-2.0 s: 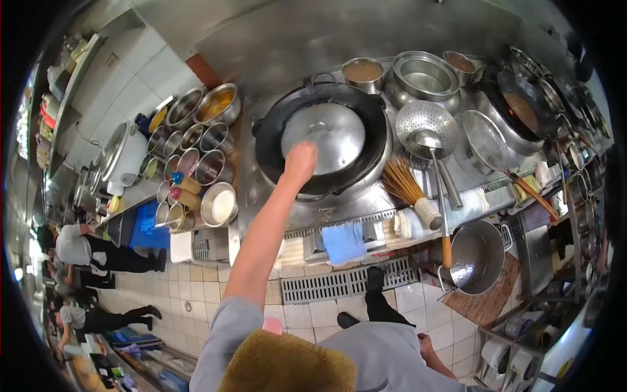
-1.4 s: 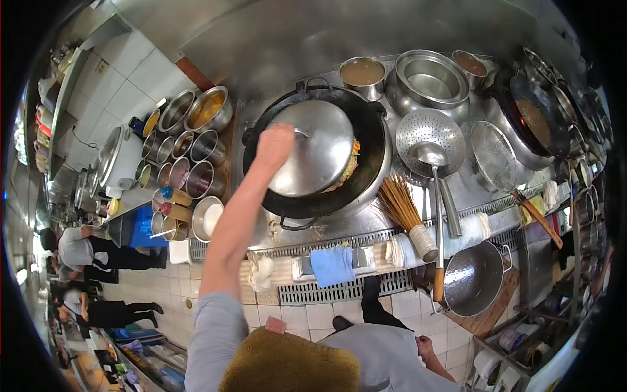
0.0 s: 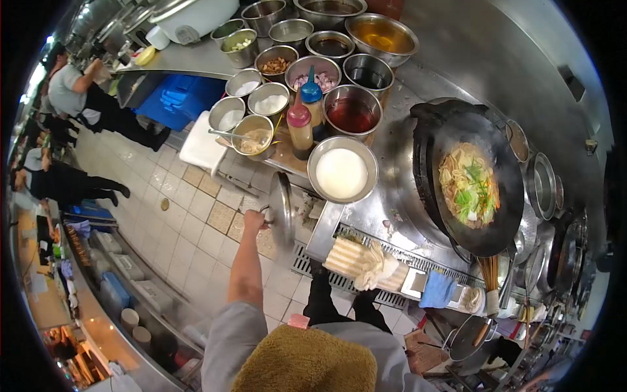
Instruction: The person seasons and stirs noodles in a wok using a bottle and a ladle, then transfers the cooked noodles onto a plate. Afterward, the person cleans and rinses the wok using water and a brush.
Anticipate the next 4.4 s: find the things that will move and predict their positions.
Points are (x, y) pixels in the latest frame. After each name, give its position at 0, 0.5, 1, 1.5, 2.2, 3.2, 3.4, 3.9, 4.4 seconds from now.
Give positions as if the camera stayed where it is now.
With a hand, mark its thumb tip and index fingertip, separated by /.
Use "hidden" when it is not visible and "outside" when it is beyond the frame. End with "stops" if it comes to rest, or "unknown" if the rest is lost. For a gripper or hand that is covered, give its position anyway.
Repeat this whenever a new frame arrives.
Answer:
squeeze bottle with pink cap: (300, 128) (300, 128) (300, 128) (300, 128) (300, 128) (477, 206) (483, 214) (461, 209) (496, 235)
left hand: (262, 215)/(264, 218) (302, 169)/(302, 167) (310, 162)/(309, 160) (311, 174)/(310, 172) (299, 158)/(288, 145) (457, 213)/(484, 195) (463, 218)/(491, 202) (442, 222)/(469, 200) (479, 247)/(505, 230)
right hand: (400, 354)/(401, 353) (392, 358)/(391, 360) (385, 362)/(383, 364) (382, 369)/(379, 371) (386, 351)/(381, 349) (388, 350)/(384, 350) (389, 355)/(383, 356) (393, 352)/(386, 353) (399, 350)/(393, 352)

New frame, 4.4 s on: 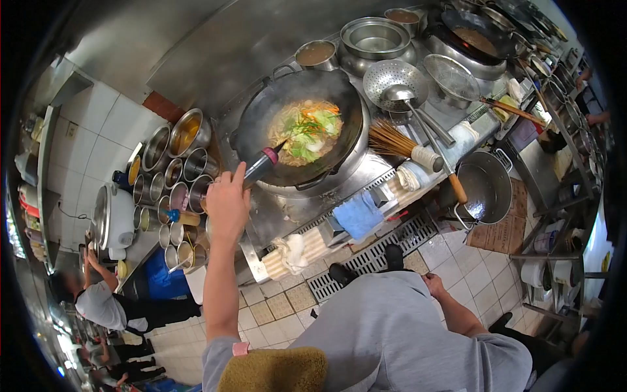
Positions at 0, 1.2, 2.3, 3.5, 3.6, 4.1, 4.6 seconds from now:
squeeze bottle with pink cap: (256, 169) (235, 188) (165, 235) (186, 232) stops
long metal ladle with wooden grip: (428, 133) (426, 133) (193, 141) (335, 150) (337, 151) (316, 129) (342, 152)
left hand: (246, 192)/(241, 165) (232, 213)/(221, 189) (177, 236)/(164, 236) (227, 263)/(211, 261) (255, 260)/(236, 251) (301, 256)/(283, 241) (289, 252)/(274, 242)
right hand: (421, 276)/(424, 281) (453, 179)/(453, 185) (198, 165)/(201, 162) (356, 229)/(358, 202) (366, 221)/(363, 200) (331, 161)/(333, 150) (407, 175)/(387, 151)

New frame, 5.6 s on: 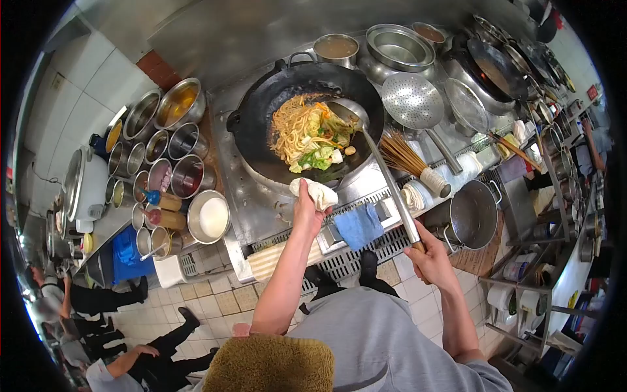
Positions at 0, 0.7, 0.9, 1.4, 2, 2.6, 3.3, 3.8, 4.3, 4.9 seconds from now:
long metal ladle with wooden grip: (383, 169) (366, 194) (354, 172) (364, 189) (367, 208) (364, 187) (334, 161) (340, 157) (370, 219) (367, 200)
crumpled white cloth: (315, 193) (319, 198) (323, 244) (321, 206) (319, 207) (314, 188) (311, 190) (311, 189) (320, 221) (319, 204)
large black wok: (310, 124) (311, 133) (316, 148) (312, 135) (313, 136) (306, 125) (307, 124) (307, 125) (308, 143) (312, 142)
noodles with vegetables: (312, 133) (310, 141) (308, 122) (310, 138) (310, 143) (306, 136) (310, 130) (309, 127) (306, 145) (316, 140)
left hand: (302, 180)/(318, 183) (316, 190)/(318, 188) (324, 240)/(315, 229) (319, 200)/(319, 198) (312, 195)/(315, 193) (307, 178)/(311, 177) (305, 178)/(309, 177) (306, 180)/(308, 179) (312, 207)/(313, 202) (311, 198)/(317, 197)
right hand: (406, 251)/(410, 219) (417, 255)/(416, 224) (401, 237)/(401, 209) (413, 247)/(412, 217) (426, 276)/(424, 241) (411, 248)/(409, 218) (366, 215)/(366, 190) (372, 211)/(371, 187) (430, 283)/(427, 248) (421, 254)/(416, 224)

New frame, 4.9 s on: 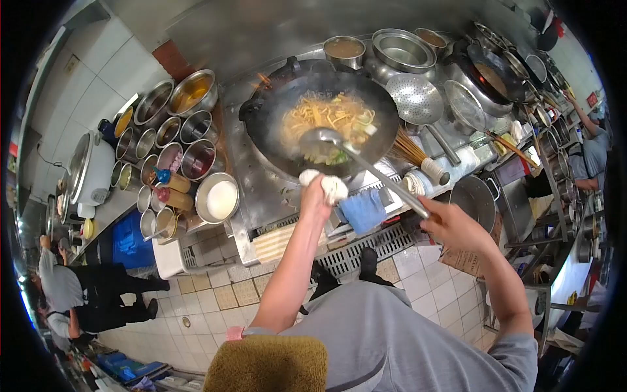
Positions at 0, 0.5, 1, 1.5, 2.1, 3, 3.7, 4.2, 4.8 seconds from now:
long metal ladle with wooden grip: (374, 172) (375, 160) (390, 177) (354, 135) (335, 143) (384, 196) (368, 161) (383, 127) (341, 119)
crumpled white cloth: (326, 185) (328, 186) (321, 177) (315, 175) (310, 221) (329, 201) (327, 189) (318, 173) (319, 173)
large black wok: (322, 126) (325, 125) (316, 113) (314, 111) (316, 110) (320, 126) (320, 120) (312, 112) (310, 110)
noodles with vegetables: (326, 124) (328, 128) (318, 111) (315, 113) (317, 112) (317, 129) (324, 118) (314, 116) (308, 120)
left hand: (320, 178)/(325, 178) (322, 175)/(327, 176) (319, 168)/(318, 166) (313, 163)/(317, 166) (310, 209)/(315, 207) (323, 186)/(325, 180) (323, 179)/(325, 177) (316, 164)/(317, 163) (316, 165)/(317, 164)
right hand: (424, 222)/(419, 196) (419, 203)/(414, 180) (447, 234)/(444, 202) (369, 189)/(373, 167) (378, 187)/(372, 160) (448, 266)/(443, 237) (412, 215)/(410, 190) (408, 185)/(411, 161) (359, 161)/(363, 144)

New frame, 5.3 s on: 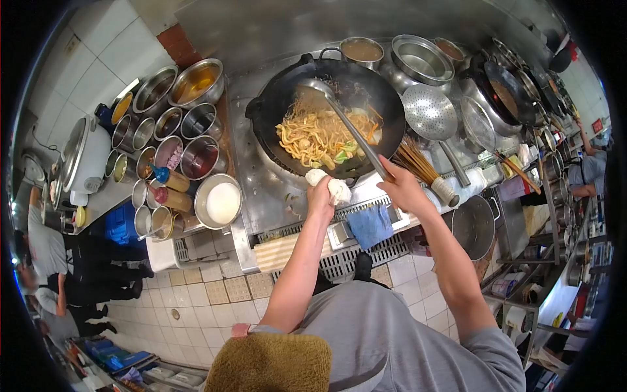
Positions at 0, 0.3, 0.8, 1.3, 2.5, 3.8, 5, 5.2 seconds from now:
long metal ladle with wooden grip: (355, 132) (363, 161) (385, 165) (392, 173) (395, 171) (384, 176) (417, 178) (411, 194)
crumpled white cloth: (331, 186) (331, 185) (332, 186) (332, 183) (335, 235) (329, 242) (311, 228) (325, 244)
large black wok: (328, 120) (327, 120) (332, 122) (332, 124) (343, 143) (339, 149) (351, 152) (356, 149)
noodles with vegetables: (328, 130) (327, 129) (337, 130) (341, 135) (348, 117) (334, 123) (347, 136) (354, 126)
left hand: (328, 175)/(330, 174) (328, 176)/(330, 175) (328, 173)/(331, 173) (329, 173)/(331, 171) (334, 223)/(332, 215) (331, 232)/(331, 225) (316, 221)/(316, 216) (328, 237)/(318, 221)
right hand: (380, 188)/(382, 161) (414, 216)/(405, 188) (444, 212)/(429, 190) (456, 218)/(441, 198) (437, 244)/(436, 208) (422, 239)/(422, 206) (417, 243)/(424, 216) (416, 252)/(413, 230)

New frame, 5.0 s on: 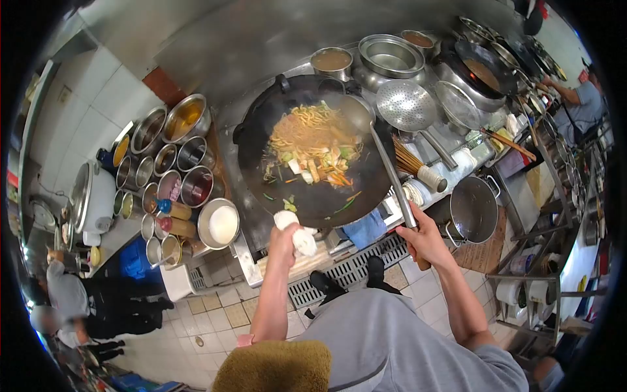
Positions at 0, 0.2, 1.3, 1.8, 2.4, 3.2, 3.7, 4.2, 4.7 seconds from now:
long metal ladle with wooden grip: (389, 169) (381, 184) (366, 231) (342, 339) outside hidden hidden hidden hidden
crumpled white cloth: (297, 233) (314, 246) (293, 259) (259, 296) (298, 326) outside outside outside outside
large black wok: (316, 157) (320, 154) (331, 174) (344, 237) (409, 383) hidden hidden hidden hidden
noodles with vegetables: (315, 143) (314, 133) (328, 166) (343, 234) (418, 381) hidden hidden hidden hidden
left hand: (300, 226)/(300, 221) (316, 239)/(304, 226) (298, 250)/(300, 245) (266, 293)/(276, 291) (314, 331)/(317, 331) outside outside unknown
right hand: (400, 231)/(404, 203) (395, 239)/(393, 219) (377, 274)/(368, 255) (320, 382)/(334, 351) outside unknown

